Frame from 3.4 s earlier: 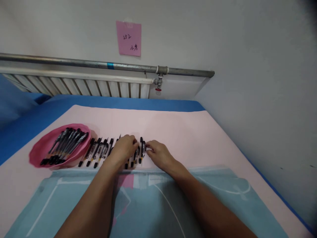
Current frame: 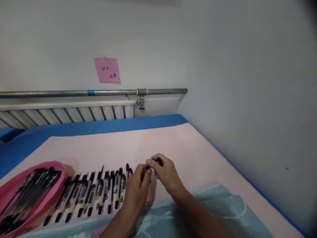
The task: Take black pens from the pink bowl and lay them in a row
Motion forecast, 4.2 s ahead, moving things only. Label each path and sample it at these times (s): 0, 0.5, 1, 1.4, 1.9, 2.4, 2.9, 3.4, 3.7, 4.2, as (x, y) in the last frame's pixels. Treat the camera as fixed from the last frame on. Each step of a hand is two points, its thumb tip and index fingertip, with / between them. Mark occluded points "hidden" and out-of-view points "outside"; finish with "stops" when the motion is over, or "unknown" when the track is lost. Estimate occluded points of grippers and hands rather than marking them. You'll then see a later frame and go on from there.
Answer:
black pen with clear barrel: (144, 174) (147, 172) (146, 173) (145, 174) (144, 173) (146, 171) (147, 182) (144, 183) (147, 185) (133, 179)
clear and black pen cap: (158, 161) (161, 160) (159, 163) (159, 162) (160, 161) (161, 161) (170, 155) (165, 159) (174, 153) hidden
left hand: (151, 169)/(151, 171) (151, 167)/(152, 176) (150, 167)/(151, 177) (149, 168)/(150, 177) (149, 168)/(150, 176) (151, 167)/(151, 176) (153, 169)/(156, 178) (150, 167)/(152, 174) (155, 173)/(156, 181) (140, 165)/(138, 172)
right hand: (148, 159)/(151, 163) (150, 159)/(148, 159) (148, 159)/(150, 162) (148, 160)/(150, 161) (148, 160)/(148, 162) (148, 160)/(151, 163) (161, 150)/(162, 152) (153, 157)/(154, 159) (163, 149)/(167, 150) unknown

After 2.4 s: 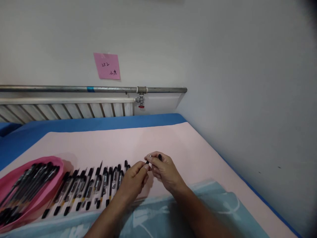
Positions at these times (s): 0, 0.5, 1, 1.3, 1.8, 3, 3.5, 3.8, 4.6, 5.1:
black pen with clear barrel: (145, 168) (145, 178) (142, 179) (145, 181) (131, 176) (131, 182) stops
clear and black pen cap: (159, 157) (169, 152) (163, 156) (173, 150) hidden (145, 164) (142, 168) (140, 168) (141, 184) (140, 172)
thin black ink refill: hidden (154, 159) (148, 159) (156, 158) hidden (136, 179) (134, 180) stops
small metal pen tip: (149, 159) hidden hidden hidden hidden hidden hidden hidden (135, 190) (136, 182)
left hand: (149, 164)/(150, 172) (152, 165)/(154, 174) (148, 163)/(151, 171) (153, 169)/(154, 177) (138, 162)/(137, 168) (120, 159)/(120, 163) (116, 159)/(117, 162) (116, 158)/(117, 162) (118, 160)/(119, 163) (119, 161)/(119, 163)
right hand: (147, 157)/(150, 159) (160, 147)/(160, 149) (152, 154)/(153, 156) (162, 146)/(165, 147) unknown

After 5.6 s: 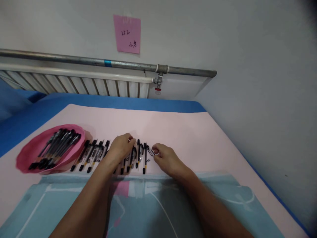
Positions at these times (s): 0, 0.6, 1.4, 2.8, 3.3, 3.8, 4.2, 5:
black pen with clear barrel: hidden hidden hidden hidden (36, 145) (164, 155) (172, 148) (164, 147)
clear and black pen cap: hidden hidden hidden hidden (40, 137) (171, 135) (177, 138) (177, 138)
left hand: (134, 138)/(133, 141) (135, 139)/(134, 143) (138, 151)/(140, 149) (51, 140)/(48, 141) (44, 141)/(45, 139) (175, 143)/(169, 146) (179, 145)/(175, 145) (172, 146)/(167, 148)
right hand: (156, 155)/(151, 151) (153, 153)/(147, 147) (155, 152)/(151, 149) (155, 150)/(151, 151) (158, 151)/(152, 151) (177, 134)/(168, 138) (179, 135)/(176, 141) (169, 137)/(172, 141)

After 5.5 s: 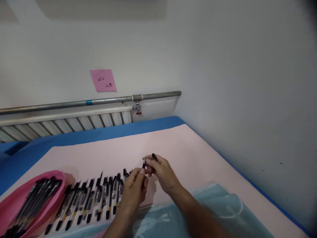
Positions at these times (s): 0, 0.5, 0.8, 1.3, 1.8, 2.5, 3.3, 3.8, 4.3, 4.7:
black pen with clear barrel: (143, 171) (142, 170) (143, 175) (143, 174) (143, 173) (145, 175) (132, 185) (141, 185) (145, 185) (141, 188)
clear and black pen cap: (154, 157) (158, 158) (151, 161) (150, 159) (151, 159) (158, 154) (165, 149) (157, 156) (152, 160) (152, 158)
thin black ink refill: hidden hidden hidden hidden hidden (150, 162) (156, 165) (151, 173) (149, 178) (147, 172)
left hand: (146, 168)/(147, 175) (145, 168)/(147, 174) (147, 169)/(147, 177) (146, 169)/(147, 175) (147, 169)/(147, 174) (149, 170)/(149, 176) (137, 166)/(137, 169) (142, 172)/(141, 176) (135, 170)/(136, 170) (147, 177)/(146, 187)
right hand: (147, 160)/(146, 160) (148, 157)/(148, 164) (143, 163)/(149, 167) (145, 161)/(147, 165) (146, 160)/(145, 161) (150, 156)/(150, 157) (161, 149)/(162, 152) (152, 156)/(152, 159) (147, 161)/(148, 163) (146, 159)/(147, 162)

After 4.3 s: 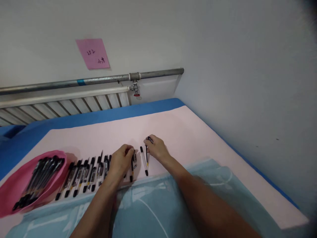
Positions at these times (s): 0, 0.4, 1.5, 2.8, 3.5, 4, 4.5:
black pen with clear barrel: (144, 161) (140, 163) (128, 164) stops
clear and black pen cap: (150, 139) (150, 137) (147, 144) (141, 154) stops
thin black ink refill: (147, 155) (145, 150) (144, 163) (138, 162) stops
left hand: (134, 148)/(135, 149) (146, 154)/(145, 162) (130, 150)/(128, 160) (127, 150)/(127, 157) (102, 145)/(104, 147) (39, 171)/(35, 176) (46, 155)/(50, 155)
right hand: (146, 140)/(146, 143) (145, 139)/(146, 141) (144, 146)/(144, 148) (144, 155)/(140, 150) (145, 147)/(143, 148) (144, 149)/(142, 150) (144, 149)/(142, 152)

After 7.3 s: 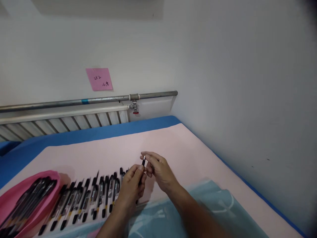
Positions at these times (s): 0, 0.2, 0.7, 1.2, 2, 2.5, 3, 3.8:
black pen with clear barrel: (141, 175) (142, 176) (140, 178) (142, 180) (140, 186) (141, 184) stops
clear and black pen cap: hidden (155, 159) (155, 160) (168, 156) (167, 150) (167, 148) (161, 150) (160, 149)
thin black ink refill: hidden hidden hidden (150, 158) (151, 158) (152, 160) (149, 163) (150, 164)
left hand: (144, 163)/(145, 172) (145, 165)/(145, 174) (144, 165)/(145, 172) (148, 166)/(148, 174) (147, 170)/(148, 175) (143, 168)/(140, 175) (143, 169)/(142, 174) (136, 178)/(137, 182)
right hand: (145, 157)/(142, 158) (144, 158)/(145, 162) (144, 157)/(142, 159) (158, 147)/(158, 149) (157, 147)/(159, 146) (158, 146)/(160, 145) (154, 149)/(155, 148) (154, 149)/(154, 149)

